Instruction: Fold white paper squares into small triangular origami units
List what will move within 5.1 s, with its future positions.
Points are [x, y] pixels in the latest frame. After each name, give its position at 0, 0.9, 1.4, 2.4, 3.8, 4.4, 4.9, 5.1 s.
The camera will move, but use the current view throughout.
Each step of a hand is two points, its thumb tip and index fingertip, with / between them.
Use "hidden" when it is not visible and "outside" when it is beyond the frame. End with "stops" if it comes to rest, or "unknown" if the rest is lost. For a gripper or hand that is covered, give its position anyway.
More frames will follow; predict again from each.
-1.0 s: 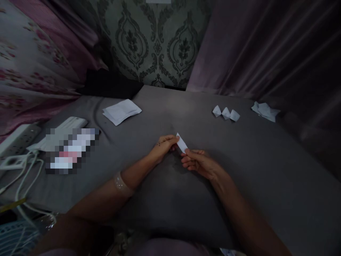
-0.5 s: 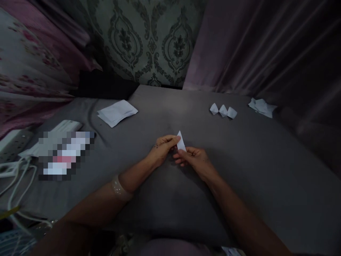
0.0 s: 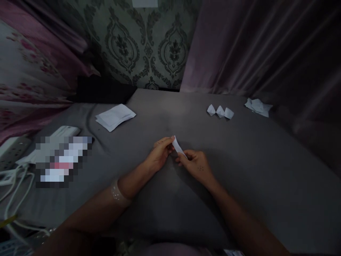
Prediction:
folded white origami unit: [178, 146] [181, 144] [181, 148] [180, 151] [183, 160] [178, 146] stops
left hand: [176, 137]/[172, 145] [182, 143]/[180, 142] [180, 144]/[182, 143] [179, 150]/[178, 152] [183, 157]/[185, 154] [173, 143]/[174, 138] [176, 145]/[177, 141] [177, 144]/[176, 142]
right hand: [178, 154]/[175, 159] [181, 152]/[178, 152] [184, 149]/[180, 153] [182, 151]/[181, 157] [182, 148]/[177, 150] [177, 153]/[175, 151] [181, 149]/[181, 154] [180, 151]/[178, 155]

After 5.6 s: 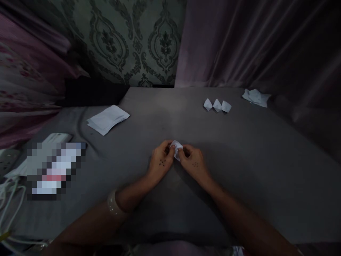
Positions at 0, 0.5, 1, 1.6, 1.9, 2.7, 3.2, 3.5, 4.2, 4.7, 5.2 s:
folded white origami unit: [176, 149] [177, 151] [177, 149] [171, 145] [172, 144] [201, 104] stops
white paper sheet: [108, 119] [108, 119] [108, 119] [108, 119] [108, 119] [108, 119] [108, 119] [108, 119] [110, 115] [111, 114] [163, 124]
left hand: [175, 146]/[176, 145] [176, 148]/[178, 147] [176, 149]/[177, 148] [170, 146]/[171, 145] [170, 146]/[169, 139] [170, 137]/[168, 138] [169, 137]/[168, 138] [169, 138]/[169, 140] [114, 118]/[109, 111] [109, 111]/[107, 109] [159, 122]/[163, 120]
right hand: [179, 148]/[176, 152] [179, 149]/[179, 157] [180, 149]/[179, 155] [179, 154]/[174, 147] [174, 157]/[169, 156] [203, 111]/[200, 110] [203, 109]/[203, 103] [200, 124]/[199, 119] [188, 146]/[186, 138] [188, 145]/[185, 138] [194, 138]/[187, 137]

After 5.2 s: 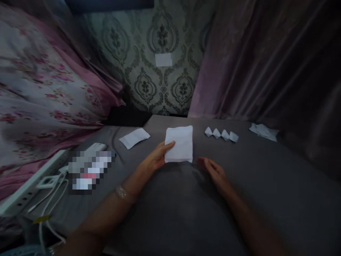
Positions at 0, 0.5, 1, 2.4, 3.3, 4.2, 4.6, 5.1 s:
white paper sheet: [179, 144] [193, 163] [191, 170] [190, 165] [191, 164] [197, 169] stops
left hand: [176, 143]/[178, 141] [188, 163]/[187, 161] [178, 172]/[185, 171] [182, 164]/[179, 163] [184, 168]/[186, 164] [191, 161]/[190, 164] [191, 165]/[190, 170] [183, 174]/[194, 172]
right hand: [203, 160]/[197, 159] [199, 167]/[196, 164] [202, 175]/[194, 173] [199, 168]/[202, 174] [199, 171]/[197, 161] [203, 160]/[198, 161] [202, 162]/[199, 165] [203, 165]/[201, 157]

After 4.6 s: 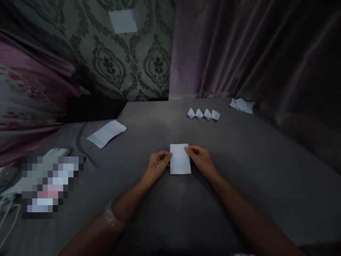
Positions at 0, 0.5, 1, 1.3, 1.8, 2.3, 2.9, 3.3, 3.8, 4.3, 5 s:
left hand: [174, 153]/[173, 157] [167, 163]/[178, 158] [171, 162]/[178, 158] [166, 163]/[177, 156] [173, 162]/[177, 159] [174, 159]/[174, 160] [173, 152]/[172, 161] stops
right hand: [185, 147]/[183, 151] [187, 150]/[185, 142] [189, 170]/[180, 156] [186, 164]/[180, 159] [189, 163]/[181, 158] [185, 158]/[184, 160] [185, 153]/[187, 159] [186, 154]/[188, 160] [185, 153]/[188, 159] [185, 153]/[187, 159] [185, 156]/[181, 157]

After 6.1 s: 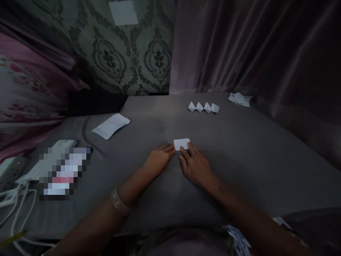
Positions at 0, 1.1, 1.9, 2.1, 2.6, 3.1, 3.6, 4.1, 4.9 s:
white paper sheet: [182, 144] [174, 137] [171, 140] stops
left hand: [168, 156]/[177, 151] [173, 142]/[173, 140] [166, 148]/[172, 146] [166, 151]/[172, 149] [168, 147]/[169, 149] [167, 145]/[168, 149] [168, 147]/[168, 150] [168, 147]/[167, 149] [168, 147]/[172, 143]
right hand: [181, 157]/[181, 147] [180, 141]/[175, 142] [180, 149]/[174, 146] [177, 147]/[174, 145] [177, 142]/[176, 144] [175, 140]/[177, 143] [174, 139]/[176, 143] [174, 140]/[177, 142] [174, 140]/[179, 143]

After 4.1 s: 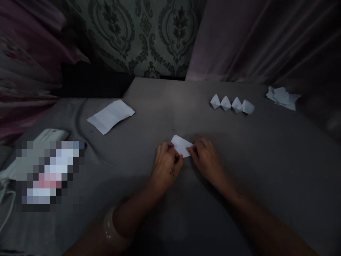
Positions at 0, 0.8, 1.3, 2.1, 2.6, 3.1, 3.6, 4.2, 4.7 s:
white paper sheet: [182, 146] [183, 146] [186, 146] [184, 148] [174, 152] [176, 153] [179, 150] stops
left hand: [180, 156]/[178, 158] [180, 156]/[186, 151] [180, 156]/[187, 149] [174, 146]/[171, 147] [170, 165]/[172, 151] [168, 168]/[174, 163] [178, 162]/[179, 163] [178, 154]/[177, 155] [179, 153]/[177, 156]
right hand: [189, 148]/[191, 151] [189, 148]/[194, 152] [185, 167]/[182, 155] [187, 166]/[183, 154] [181, 154]/[176, 152] [191, 167]/[177, 160] [193, 167]/[179, 163] [195, 168]/[180, 164] [196, 168]/[179, 160]

